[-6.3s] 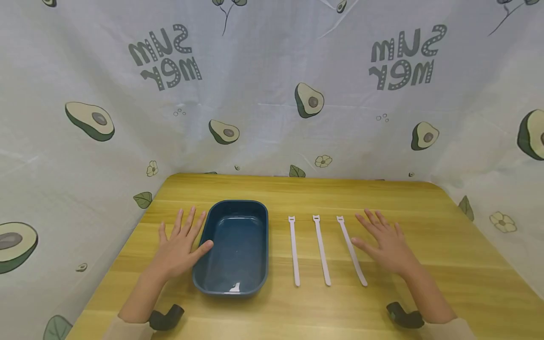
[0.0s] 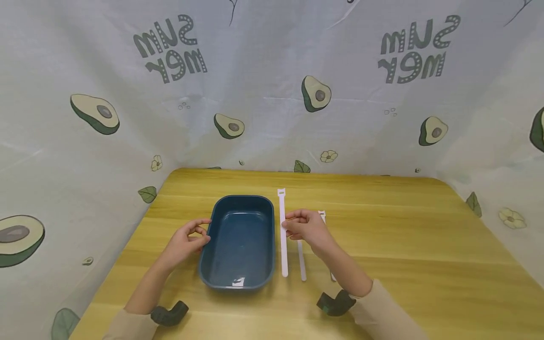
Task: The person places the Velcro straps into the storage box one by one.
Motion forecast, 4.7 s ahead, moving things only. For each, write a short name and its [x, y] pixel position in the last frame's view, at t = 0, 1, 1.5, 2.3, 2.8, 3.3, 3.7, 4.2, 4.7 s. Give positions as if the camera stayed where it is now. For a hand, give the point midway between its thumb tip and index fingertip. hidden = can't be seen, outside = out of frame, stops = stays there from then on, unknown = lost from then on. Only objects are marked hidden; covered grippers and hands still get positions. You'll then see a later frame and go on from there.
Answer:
white Velcro strap: [283, 231] [251, 230] [237, 232] [225, 236] [225, 237] [225, 240] [225, 241] [226, 245] [227, 247]
right hand: [293, 223] [261, 221] [248, 222] [235, 226] [234, 229] [235, 231] [236, 233] [236, 239] [237, 242]

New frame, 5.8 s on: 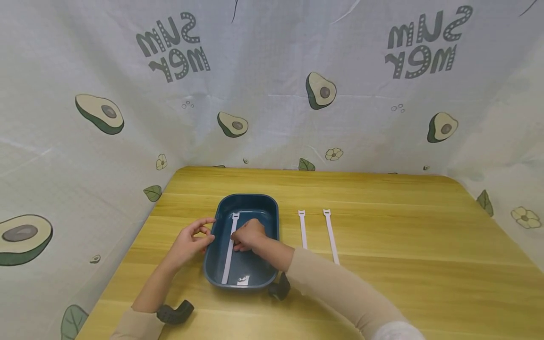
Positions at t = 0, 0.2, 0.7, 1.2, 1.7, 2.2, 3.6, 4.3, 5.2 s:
right hand: [242, 242] [240, 240] [240, 228] [255, 221] [274, 221] [298, 219] [345, 234] [342, 237] [341, 241]

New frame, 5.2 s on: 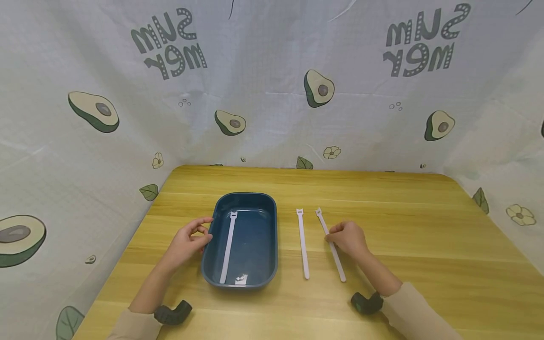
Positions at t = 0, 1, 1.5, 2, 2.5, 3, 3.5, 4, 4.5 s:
white Velcro strap: [331, 244] [326, 239] [320, 236] [311, 231] [302, 229] [292, 228] [281, 227] [266, 225] [249, 227]
right hand: [340, 239] [336, 230] [331, 227] [321, 223] [312, 221] [302, 220] [291, 218] [276, 217] [259, 217]

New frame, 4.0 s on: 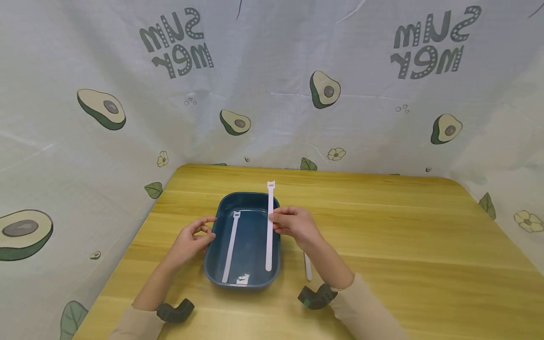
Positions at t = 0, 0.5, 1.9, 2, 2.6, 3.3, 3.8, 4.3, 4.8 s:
white Velcro strap: [270, 226] [253, 227] [236, 233] [236, 233] [238, 234] [240, 241] [242, 245] stops
right hand: [280, 218] [263, 218] [247, 224] [247, 225] [247, 228] [250, 236] [253, 238] stops

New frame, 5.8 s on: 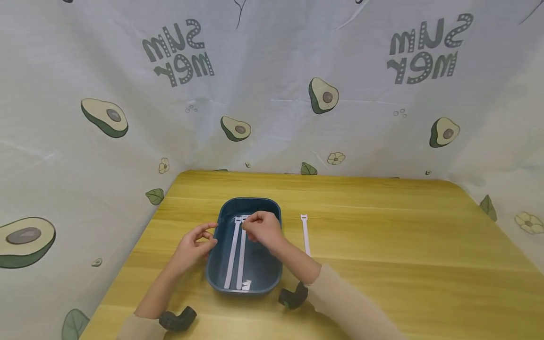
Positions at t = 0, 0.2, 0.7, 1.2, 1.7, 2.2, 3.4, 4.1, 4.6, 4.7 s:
white Velcro strap: [308, 248] [308, 248] [308, 248] [308, 248] [308, 248] [308, 248] [306, 247] [304, 244] [305, 239] [305, 238]
right hand: [253, 226] [261, 226] [283, 234] [309, 234] [322, 235] [322, 237] [316, 241] [316, 235] [318, 228] [318, 227]

